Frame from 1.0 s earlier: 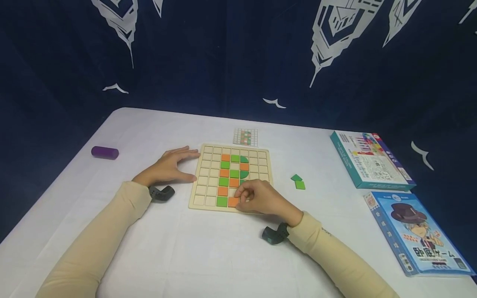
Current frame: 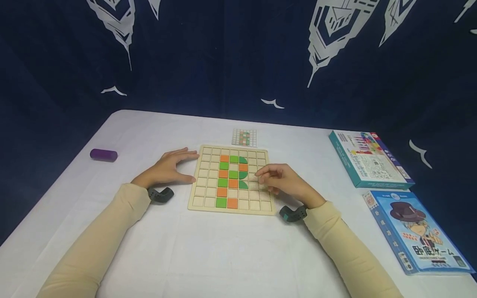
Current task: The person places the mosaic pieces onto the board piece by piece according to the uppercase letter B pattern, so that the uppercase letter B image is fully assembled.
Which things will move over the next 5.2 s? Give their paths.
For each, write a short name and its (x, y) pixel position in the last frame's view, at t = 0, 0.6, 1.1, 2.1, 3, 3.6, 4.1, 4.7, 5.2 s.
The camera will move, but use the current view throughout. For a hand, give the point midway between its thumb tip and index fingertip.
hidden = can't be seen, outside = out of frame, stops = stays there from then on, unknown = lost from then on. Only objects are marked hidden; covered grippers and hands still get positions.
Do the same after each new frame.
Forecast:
dark green quarter-circle tile: (295, 178) (295, 178) (295, 178) (294, 176) (280, 169) (257, 179) (246, 195) (242, 202) (242, 203)
right hand: (263, 179) (296, 164) (305, 166) (300, 175) (288, 169) (265, 179) (254, 194) (250, 202) (252, 203)

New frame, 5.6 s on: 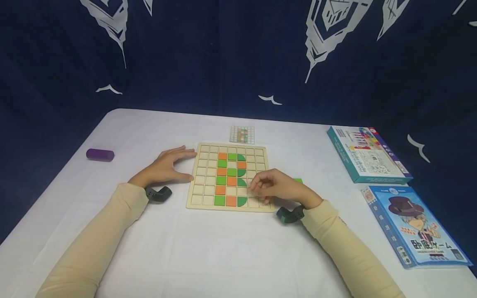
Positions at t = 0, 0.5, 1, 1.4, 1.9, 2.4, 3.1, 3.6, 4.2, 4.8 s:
light green square tile: (299, 180) (299, 180) (299, 180) (299, 180) (298, 182) (298, 182) (296, 180) (289, 176) (273, 174) (253, 181)
right hand: (259, 193) (291, 176) (305, 176) (308, 178) (307, 181) (306, 184) (305, 182) (298, 178) (283, 175) (264, 182)

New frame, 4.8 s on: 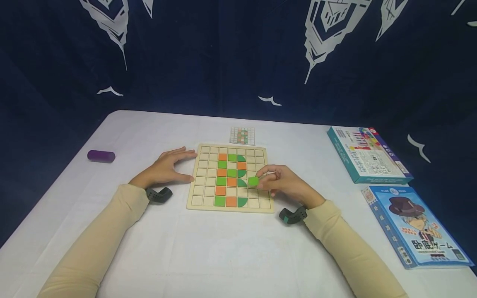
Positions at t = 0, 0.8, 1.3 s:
light green square tile: (253, 181) (244, 189) (242, 191)
right hand: (264, 183) (253, 191) (251, 193)

